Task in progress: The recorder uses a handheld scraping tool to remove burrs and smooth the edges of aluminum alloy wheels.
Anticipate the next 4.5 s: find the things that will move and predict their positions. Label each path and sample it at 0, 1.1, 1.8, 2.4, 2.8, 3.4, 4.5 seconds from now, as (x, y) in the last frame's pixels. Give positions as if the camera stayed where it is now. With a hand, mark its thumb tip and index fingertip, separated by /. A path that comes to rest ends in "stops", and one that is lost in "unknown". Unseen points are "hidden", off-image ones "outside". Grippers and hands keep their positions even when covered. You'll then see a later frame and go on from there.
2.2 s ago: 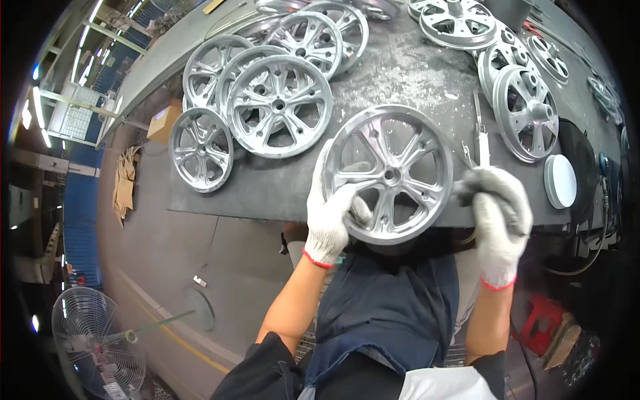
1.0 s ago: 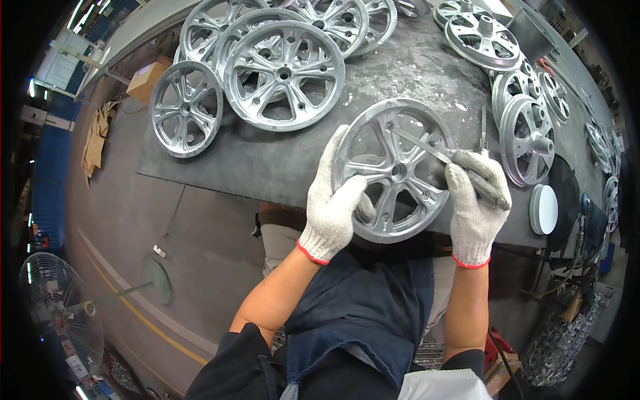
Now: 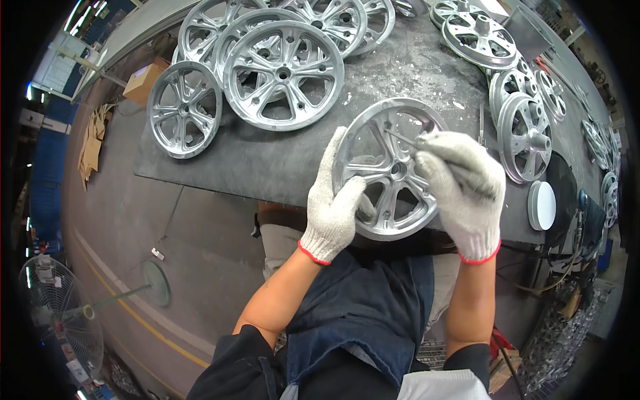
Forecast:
handheld metal scraping tool: (440, 160) (460, 178) (470, 170) (456, 225) (457, 223) (456, 225) (415, 258)
right hand: (420, 154)/(426, 140) (453, 184)/(454, 170) (462, 176)/(460, 158) (452, 232)/(454, 217) (450, 231)/(451, 219) (452, 230)/(454, 215) (407, 266)/(407, 254)

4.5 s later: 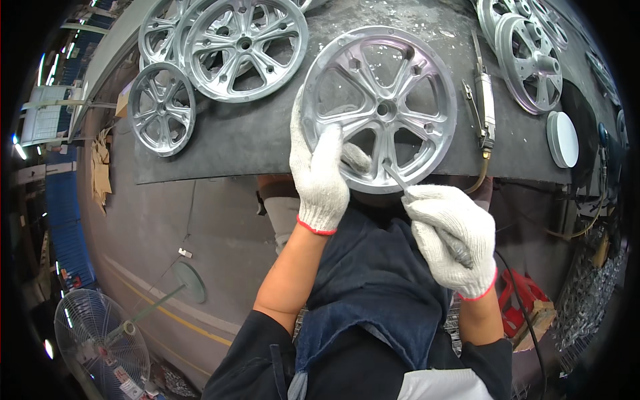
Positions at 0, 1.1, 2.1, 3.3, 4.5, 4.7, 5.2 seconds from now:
silver spoked alloy wheel: (381, 109) (382, 111) (384, 110) outside outside stops
silver spoked alloy wheel: (245, 45) (245, 45) (245, 45) (245, 45) (252, 51) (260, 46) (294, 65)
handheld metal scraping tool: (425, 212) (424, 122) (419, 60) (517, 157) (522, 148) (521, 145) (535, 156)
left hand: (333, 128)/(307, 92) (314, 129)/(307, 93) (333, 132)/(307, 95) (505, 5)/outside (214, 45)/(187, 41) (217, 38)/(201, 34) (242, 82)/(245, 73)
right hand: (418, 223)/(414, 209) (422, 135)/(412, 117) (394, 60)/(384, 50) (542, 165)/(530, 158) (546, 158)/(535, 145) (545, 152)/(533, 138) (571, 189)/(549, 150)

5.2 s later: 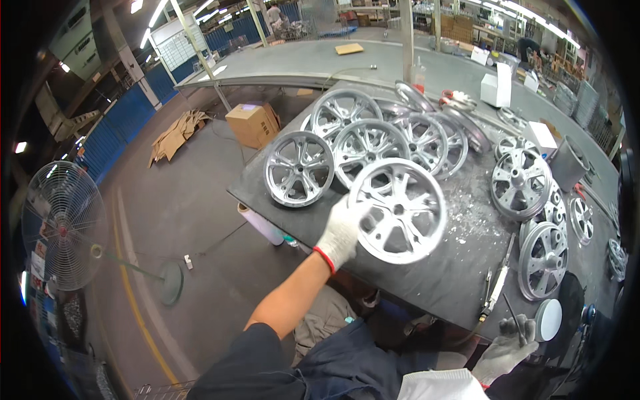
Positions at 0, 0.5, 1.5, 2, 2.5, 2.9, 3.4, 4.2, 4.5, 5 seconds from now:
silver spoked alloy wheel: (398, 210) (425, 264) (425, 264) (425, 265) (426, 265) (430, 265) (438, 267) stops
handheld metal scraping tool: (516, 322) (490, 299) (482, 289) (479, 293) (452, 325) (460, 326) (424, 322) (434, 283) stops
left hand: (369, 202)/(372, 196) (404, 262)/(405, 233) (397, 258)/(397, 233) (397, 259)/(393, 232) (398, 258)/(395, 230) (400, 256)/(398, 231) (399, 256)/(400, 233) (404, 258)/(409, 230) stops
right hand: (537, 344)/(529, 318) (488, 309)/(495, 296) (477, 293)/(480, 283) (474, 300)/(478, 289) (445, 333)/(451, 321) (454, 332)/(457, 319) (422, 330)/(422, 319) (427, 289)/(430, 276) (426, 290)/(426, 277) (426, 285)/(430, 273)

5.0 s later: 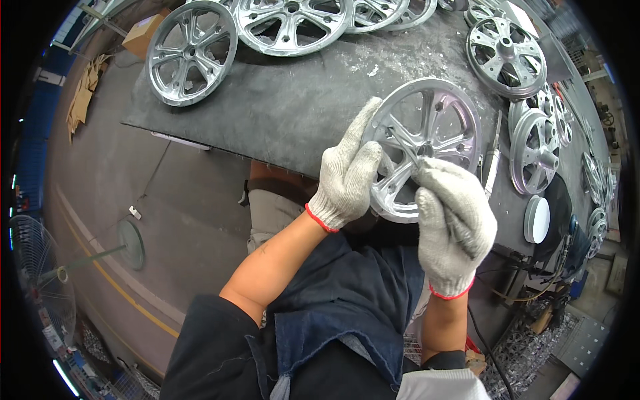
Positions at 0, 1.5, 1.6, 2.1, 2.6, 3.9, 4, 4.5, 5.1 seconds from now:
silver spoked alloy wheel: (423, 150) (419, 151) (418, 149) (415, 153) (415, 151) (404, 150) (408, 150) (397, 151) (568, 79)
handheld metal scraping tool: (430, 185) (459, 165) (450, 170) (481, 161) (479, 157) (520, 175) (511, 198) (485, 194) (505, 208)
left hand: (373, 145)/(370, 100) (364, 148)/(360, 104) (367, 147)/(361, 105) (363, 151)/(355, 107) (361, 153)/(354, 107) (352, 152)/(344, 106) (358, 149)/(347, 102) (349, 141)/(352, 112) (567, 112)/(572, 76)
right hand: (417, 192)/(424, 174) (449, 158)/(450, 140) (428, 172)/(432, 146) (470, 163)/(475, 149) (460, 163)/(465, 146) (514, 165)/(518, 151) (511, 193)/(516, 182) (477, 192)/(479, 181) (515, 211)/(514, 207)

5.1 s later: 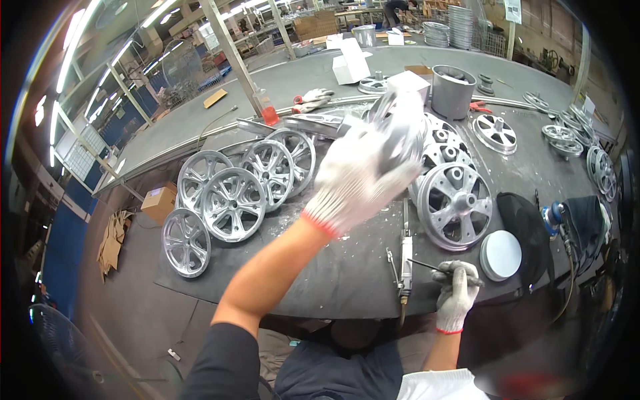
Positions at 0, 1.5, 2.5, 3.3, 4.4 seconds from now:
silver spoked alloy wheel: (395, 135) (389, 179) stops
silver spoked alloy wheel: (315, 122) (330, 121) (308, 123) (289, 88) (318, 276)
handheld metal scraping tool: (446, 272) (441, 276) (446, 280) (443, 278) (427, 292)
left hand: (408, 166)/(395, 127) (328, 138)/(327, 119) (334, 120)/(332, 119) (288, 84)/(278, 90) (286, 279)/(287, 261)
right hand: (460, 267)/(456, 264) (453, 277)/(450, 270) (456, 282)/(452, 275) (461, 282)/(454, 277) (445, 301)/(439, 280)

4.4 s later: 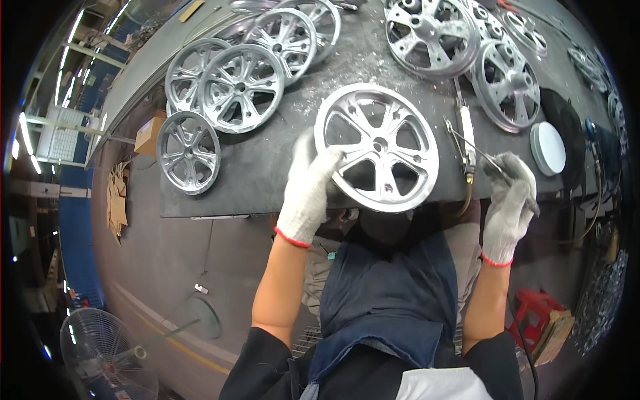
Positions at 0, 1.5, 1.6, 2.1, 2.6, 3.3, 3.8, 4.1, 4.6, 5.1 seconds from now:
silver spoked alloy wheel: (377, 147) (373, 157) stops
handheld metal scraping tool: (500, 172) (453, 198) (451, 200) (451, 196) (448, 226) (423, 229) (424, 229) (422, 232) (379, 218) (381, 216)
left hand: (335, 156)/(327, 136) (335, 181)/(331, 159) (335, 183)/(330, 160) (333, 183)/(328, 160) (337, 183)/(332, 161) (340, 183)/(335, 161) (340, 183)/(334, 161) (311, 177)/(334, 161) stops
right hand: (521, 184)/(510, 159) (446, 204)/(448, 189) (444, 206)/(447, 189) (441, 206)/(447, 187) (437, 235)/(438, 219) (418, 250)/(419, 234) (414, 243)/(415, 227) (416, 243)/(417, 226) (372, 237)/(367, 214) (379, 227)/(373, 211)

